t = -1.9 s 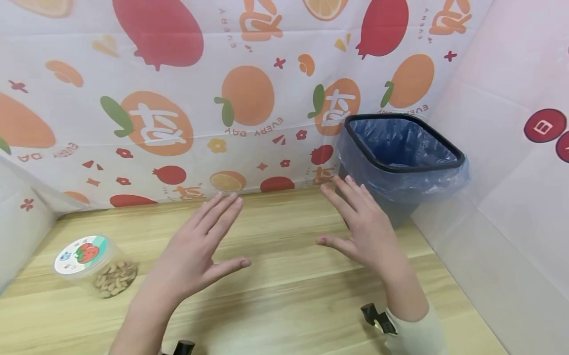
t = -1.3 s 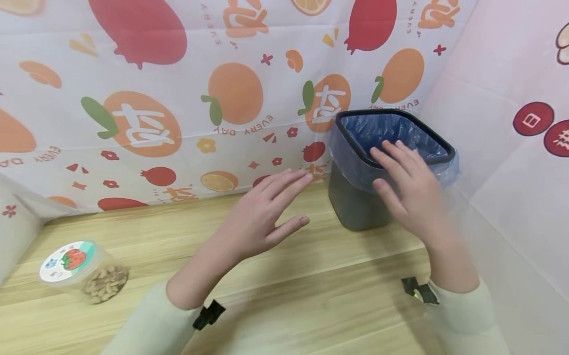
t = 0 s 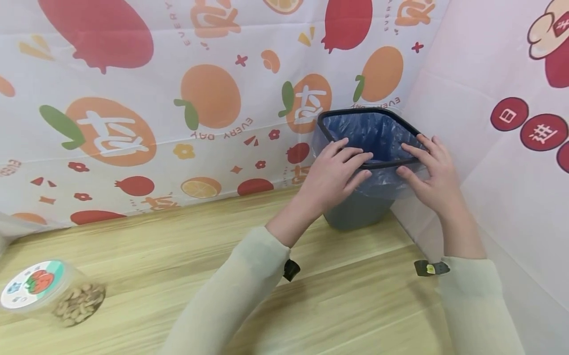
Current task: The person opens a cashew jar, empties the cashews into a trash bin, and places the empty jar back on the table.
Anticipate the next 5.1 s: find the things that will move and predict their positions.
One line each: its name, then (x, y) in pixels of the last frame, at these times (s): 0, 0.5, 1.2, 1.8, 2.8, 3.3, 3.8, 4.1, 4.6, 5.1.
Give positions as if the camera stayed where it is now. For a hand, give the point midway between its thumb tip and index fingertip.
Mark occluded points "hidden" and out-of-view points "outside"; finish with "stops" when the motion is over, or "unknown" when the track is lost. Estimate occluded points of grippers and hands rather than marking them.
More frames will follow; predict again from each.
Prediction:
dark trash bin with blue liner: (367, 168) (365, 168) (350, 173) (332, 177) (296, 185) (281, 189) (268, 190) (259, 191) (246, 193) (237, 197)
left hand: (357, 165) (350, 167) (332, 173) (312, 180) (269, 191) (250, 195) (234, 199) (221, 201) (204, 205) (191, 207)
right hand: (388, 157) (383, 160) (369, 164) (350, 170) (313, 179) (296, 182) (281, 186) (270, 189) (256, 193) (246, 196)

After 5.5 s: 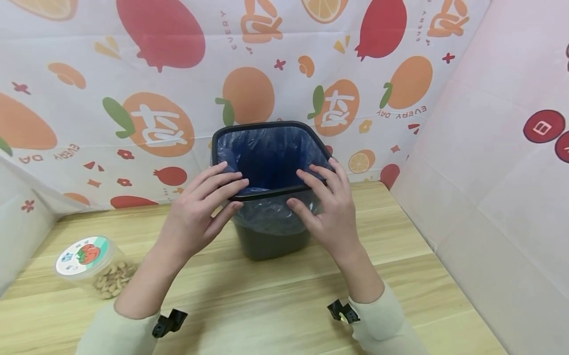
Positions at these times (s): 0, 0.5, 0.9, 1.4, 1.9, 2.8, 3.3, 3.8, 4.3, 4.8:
dark trash bin with blue liner: (271, 188) (268, 187) (262, 188) (255, 188) stops
clear plastic cashew jar: (104, 273) (104, 273) (104, 273) (104, 273) (104, 273) (104, 273) (104, 273) (104, 273) (104, 273) (124, 267)
round jar lid with white and teal label: (83, 255) (83, 255) (83, 255) (83, 255) (83, 255) (83, 255) (83, 255) (83, 255) (83, 255) (97, 251)
left hand: (229, 196) (224, 194) (216, 195) (205, 195) (202, 198) (92, 224) (91, 232) (94, 240) (97, 244) (108, 244)
right hand: (277, 189) (281, 184) (273, 185) (264, 186) (263, 185) (178, 256) (125, 273) (112, 260) (106, 259) (107, 261)

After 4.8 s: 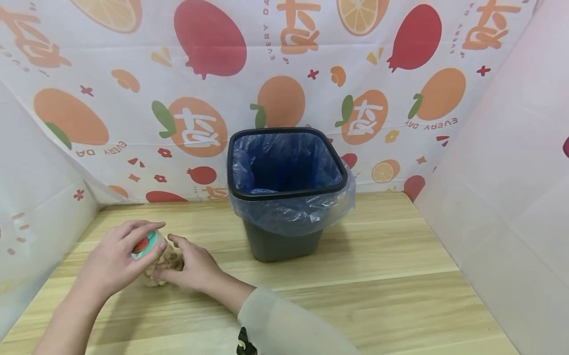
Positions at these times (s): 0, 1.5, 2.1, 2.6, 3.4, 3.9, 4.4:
clear plastic cashew jar: (162, 260) (253, 269) (272, 271) (275, 273) (280, 281) (278, 284) (278, 278)
round jar lid with white and teal label: (143, 244) (230, 262) (252, 265) (258, 266) (262, 274) (258, 276) (260, 269)
left hand: (148, 238) (237, 259) (259, 264) (269, 269) (273, 278) (272, 276) (271, 264)
right hand: (145, 253) (224, 271) (240, 276) (245, 275) (250, 287) (248, 285) (251, 278)

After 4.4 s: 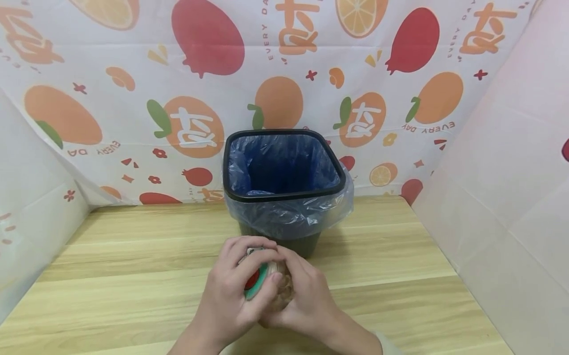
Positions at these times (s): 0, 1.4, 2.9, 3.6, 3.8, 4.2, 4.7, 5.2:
clear plastic cashew jar: (275, 282) (280, 283) (281, 284) (278, 283) (279, 282) (279, 282) (284, 293) (282, 285)
left hand: (268, 268) (267, 278) (269, 288) (267, 282) (267, 277) (266, 279) (266, 293) (266, 281)
right hand: (247, 282) (249, 288) (252, 286) (249, 288) (249, 284) (250, 287) (253, 299) (251, 289)

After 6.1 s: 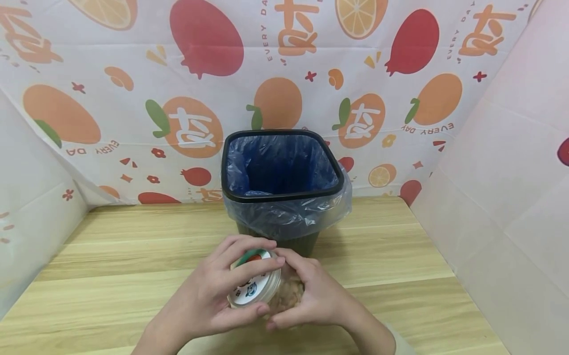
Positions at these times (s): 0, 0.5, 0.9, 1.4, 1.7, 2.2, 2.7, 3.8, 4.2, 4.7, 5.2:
clear plastic cashew jar: (280, 287) (280, 282) (283, 288) (280, 283) (280, 282) (282, 289) (280, 284) (280, 270) (282, 268) stops
round jar lid with white and teal label: (254, 278) (254, 273) (257, 280) (255, 275) (255, 275) (257, 282) (257, 276) (198, 259) (182, 257) (170, 261) (170, 263)
left hand: (264, 286) (264, 276) (267, 288) (264, 277) (265, 276) (269, 294) (266, 282) (205, 256) (183, 256) (172, 260) (172, 265)
right hand: (248, 290) (248, 283) (249, 295) (248, 287) (249, 286) (249, 293) (249, 286) (260, 272) (262, 271) unknown

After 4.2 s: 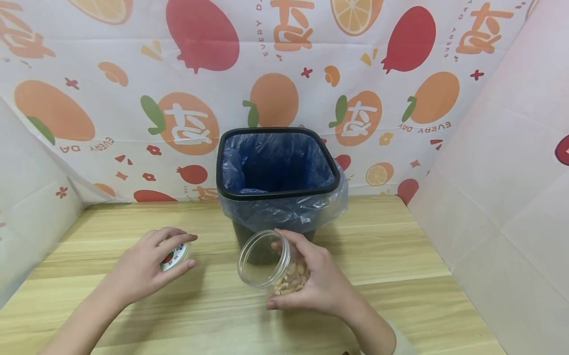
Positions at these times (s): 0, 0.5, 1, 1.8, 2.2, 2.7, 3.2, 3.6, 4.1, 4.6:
round jar lid with white and teal label: (174, 255) (163, 259) (164, 261) (166, 264) (166, 264) (166, 265) (167, 267) (167, 267) hidden hidden
left hand: (178, 254) (167, 259) (167, 264) (166, 266) (166, 268) (168, 267) (179, 249) (200, 209) (240, 203) (231, 196)

